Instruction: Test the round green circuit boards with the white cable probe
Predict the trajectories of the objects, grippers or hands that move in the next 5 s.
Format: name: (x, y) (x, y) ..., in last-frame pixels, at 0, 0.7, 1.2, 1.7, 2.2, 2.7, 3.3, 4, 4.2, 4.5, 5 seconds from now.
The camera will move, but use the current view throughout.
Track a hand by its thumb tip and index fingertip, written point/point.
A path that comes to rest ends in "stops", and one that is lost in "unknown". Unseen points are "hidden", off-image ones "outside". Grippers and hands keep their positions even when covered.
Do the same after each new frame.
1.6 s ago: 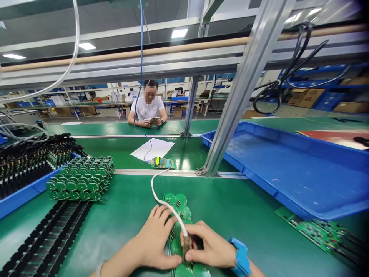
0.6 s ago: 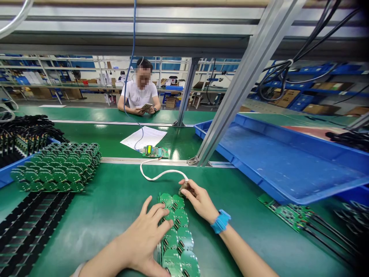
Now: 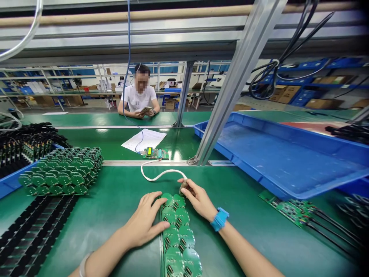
test probe with white cable: (184, 185) (184, 186) (184, 186) (184, 186) (184, 186) (186, 186) (189, 194) (189, 196) stops
left hand: (168, 224)/(168, 203) (161, 207)/(152, 215) (166, 221)/(162, 208) (167, 225)/(171, 208) (174, 257)/(171, 209) stops
right hand: (182, 188)/(178, 185) (181, 188)/(177, 185) (181, 188)/(177, 185) (181, 188)/(178, 184) (180, 189)/(178, 185) (183, 190)/(182, 187) (184, 202)/(187, 199) (182, 203)/(186, 203) stops

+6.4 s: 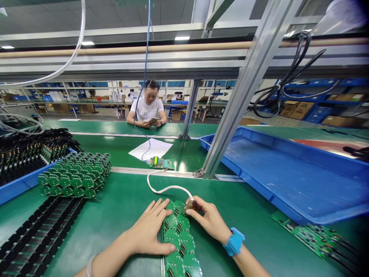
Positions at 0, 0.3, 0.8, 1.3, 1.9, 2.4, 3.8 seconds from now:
test probe with white cable: (190, 204) (190, 203) (194, 208) (194, 214) (193, 217) (190, 214) (188, 211)
left hand: (173, 254)/(173, 214) (173, 253)/(173, 213) (173, 252)/(173, 213) (173, 252)/(173, 213) (174, 252)/(174, 212) (170, 245)/(170, 209) unknown
right hand: (186, 209)/(186, 208) (185, 208)/(186, 207) (188, 215)/(190, 213) (188, 223)/(191, 221) (187, 225)/(191, 224) (184, 219)/(188, 221) (183, 216)/(185, 216)

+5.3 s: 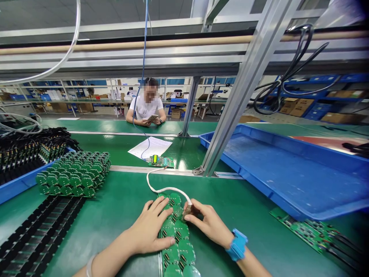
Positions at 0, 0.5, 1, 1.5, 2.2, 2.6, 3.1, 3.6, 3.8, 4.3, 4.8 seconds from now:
test probe with white cable: (188, 209) (192, 221) (193, 224) (193, 226) (188, 218) (187, 216) (186, 215) (186, 215) (186, 216) (187, 216) (191, 222)
left hand: (173, 243)/(174, 211) (173, 242)/(174, 211) (172, 242)/(174, 211) (174, 242)/(175, 211) (170, 234)/(171, 207) (170, 231)/(171, 206) (176, 255)/(170, 203) stops
right hand: (183, 214)/(185, 214) (186, 234)/(191, 227) (187, 234)/(191, 229) (188, 235)/(189, 231) (183, 227)/(187, 225) (182, 221)/(183, 220) (182, 221)/(185, 222) (182, 222)/(185, 222) (181, 221)/(186, 223) (181, 222)/(186, 223) (184, 232)/(188, 228)

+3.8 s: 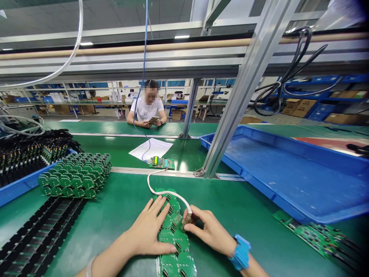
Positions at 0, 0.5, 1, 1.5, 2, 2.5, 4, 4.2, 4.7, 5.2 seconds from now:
test probe with white cable: (187, 218) (188, 218) (192, 225) (193, 234) stops
right hand: (182, 224)/(187, 225) (182, 224)/(187, 225) (185, 235)/(189, 230) (187, 248)/(190, 241) (188, 250)/(190, 243) (189, 251)/(190, 243) (188, 250)/(191, 243) (188, 250)/(191, 243) (187, 250)/(191, 243) (187, 248)/(191, 240)

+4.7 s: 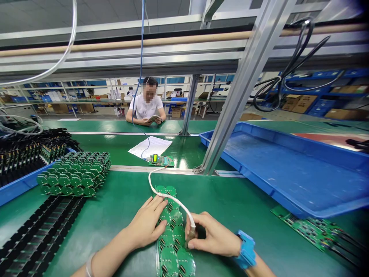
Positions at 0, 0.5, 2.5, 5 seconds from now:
test probe with white cable: (192, 232) (192, 232) hidden (217, 192)
panel of round green circuit boards: (172, 224) (172, 224) (205, 184) (179, 159)
left hand: (164, 222)/(170, 203) (163, 218)/(162, 203) (204, 175)/(191, 162) (183, 167)/(175, 165)
right hand: (186, 246)/(190, 239) (186, 244)/(190, 236) (221, 179)/(200, 181) (219, 177)/(205, 182)

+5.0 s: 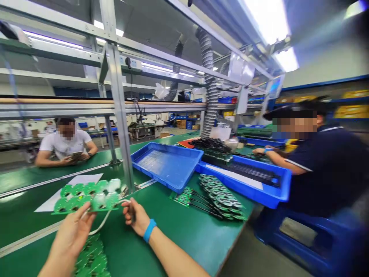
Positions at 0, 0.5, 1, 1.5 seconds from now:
panel of round green circuit boards: (88, 197) (106, 202) (108, 206) (102, 204)
left hand: (92, 203)/(85, 205) (111, 211)/(105, 204) (111, 211)/(112, 204) (95, 202)/(95, 200)
right hand: (129, 196)/(123, 206) (125, 204)/(123, 207) (124, 204)/(117, 208) (122, 213)/(120, 213)

